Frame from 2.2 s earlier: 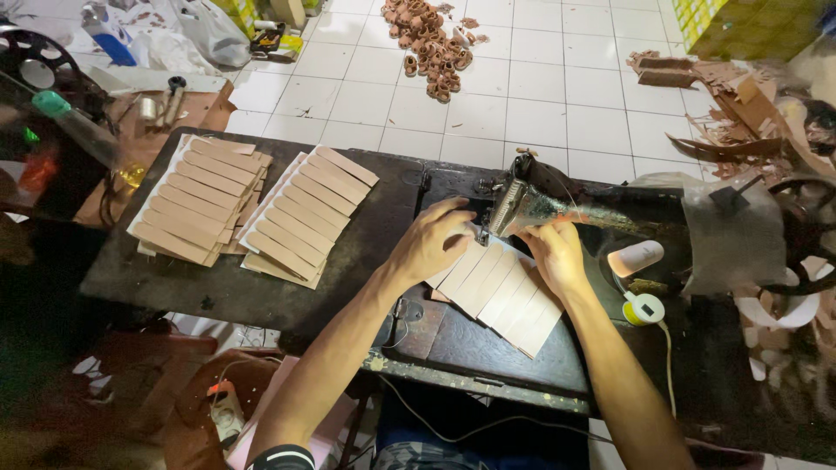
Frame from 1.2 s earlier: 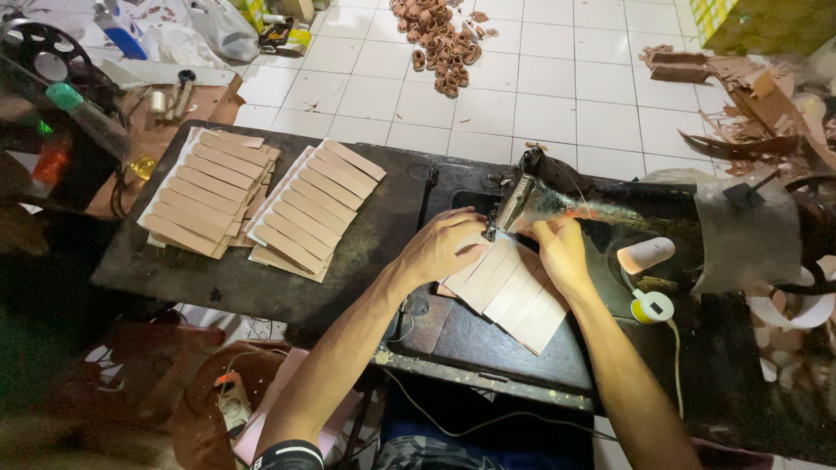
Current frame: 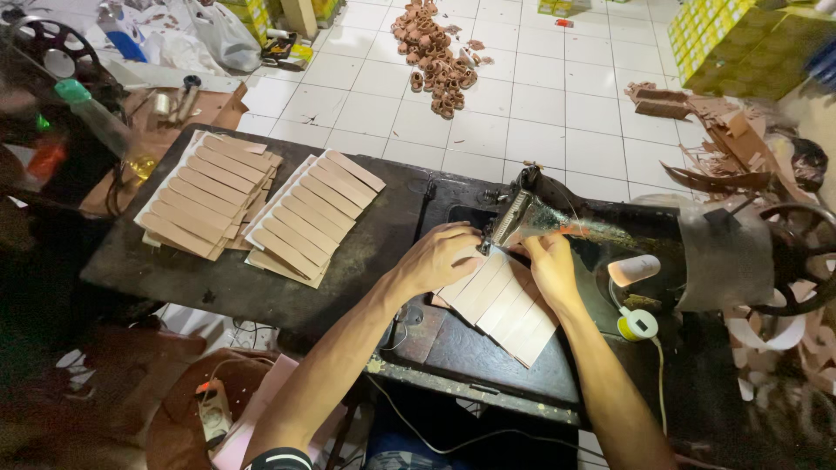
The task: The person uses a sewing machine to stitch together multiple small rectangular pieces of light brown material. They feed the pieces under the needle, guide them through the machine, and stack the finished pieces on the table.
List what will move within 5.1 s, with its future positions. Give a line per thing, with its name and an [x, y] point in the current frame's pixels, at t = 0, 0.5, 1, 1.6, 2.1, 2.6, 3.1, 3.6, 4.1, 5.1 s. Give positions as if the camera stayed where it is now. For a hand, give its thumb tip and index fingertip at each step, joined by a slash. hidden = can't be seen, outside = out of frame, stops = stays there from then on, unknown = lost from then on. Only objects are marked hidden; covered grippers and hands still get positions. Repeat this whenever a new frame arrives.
panel of light brown strips on white backing: [498, 299] [499, 301] [499, 303] [495, 302] [492, 304] [497, 284] [498, 283] [494, 258] [493, 256] [500, 247]
left hand: [483, 261]/[483, 244] [483, 259]/[482, 243] [483, 261]/[481, 246] [475, 264]/[482, 245] [460, 273]/[469, 244] [466, 274]/[464, 243] [466, 272]/[463, 240] [466, 276]/[461, 257] [464, 275]/[469, 241] [465, 273]/[474, 238]
right hand: [522, 231]/[509, 232] [523, 233]/[508, 233] [522, 232]/[507, 234] [520, 234]/[503, 230] [518, 243]/[520, 255] [511, 247]/[500, 237] [512, 247]/[500, 235] [508, 247]/[511, 260] [511, 251]/[509, 260] [512, 246]/[518, 267]

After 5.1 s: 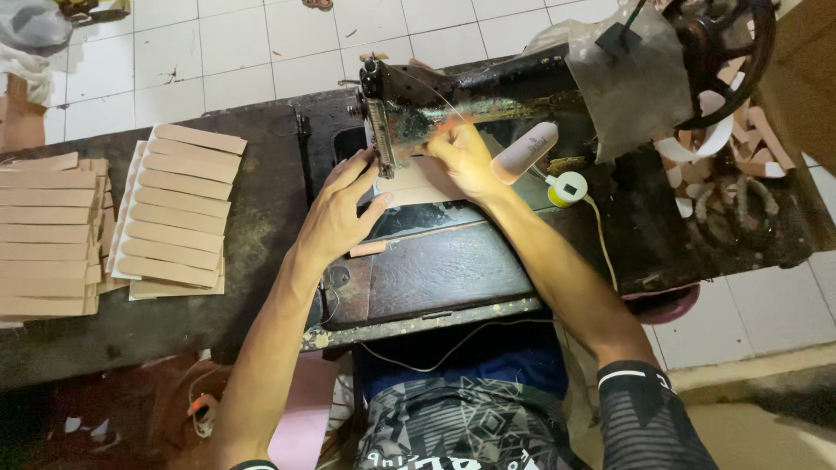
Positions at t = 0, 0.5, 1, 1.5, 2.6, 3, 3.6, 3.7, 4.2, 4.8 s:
panel of light brown strips on white backing: [415, 154] [415, 150] [414, 146] [413, 140] [414, 132] [413, 131] [415, 130] [414, 130] [336, 167] [332, 164]
left hand: [388, 199]/[382, 157] [389, 197]/[380, 158] [387, 195]/[381, 157] [384, 187]/[382, 157] [383, 186]/[386, 162] [384, 186]/[386, 160] [385, 182]/[386, 156] [385, 184]/[385, 159] [376, 184]/[380, 163] [371, 182]/[382, 161]
right hand: [429, 146]/[444, 166] [427, 144]/[443, 165] [428, 144]/[423, 151] [424, 144]/[405, 136] [425, 141]/[408, 138] [429, 142]/[415, 146] [427, 138]/[411, 137] [429, 142]/[425, 149] [429, 144]/[445, 158] [427, 146]/[409, 138]

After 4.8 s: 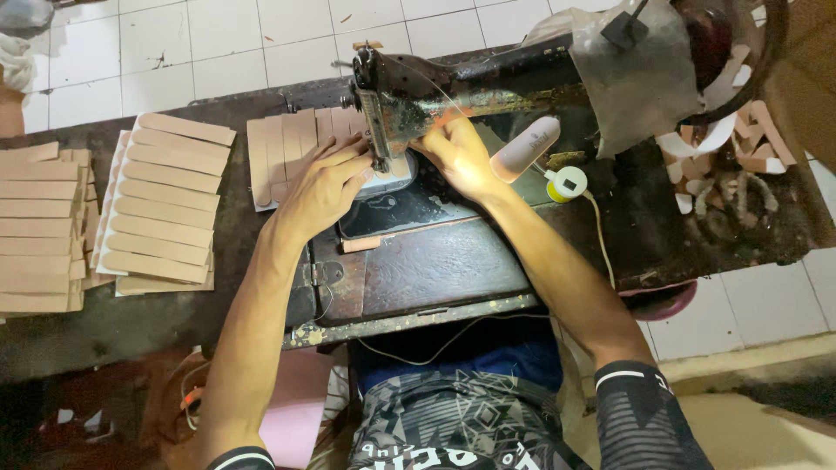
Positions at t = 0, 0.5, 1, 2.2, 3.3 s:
panel of light brown strips on white backing: [325, 157] [314, 178] [320, 194] [420, 229] [439, 181]
left hand: [366, 175]/[377, 154] [368, 176]/[371, 148] [371, 185]/[365, 162] [373, 196]/[373, 154] [391, 187]/[364, 154]

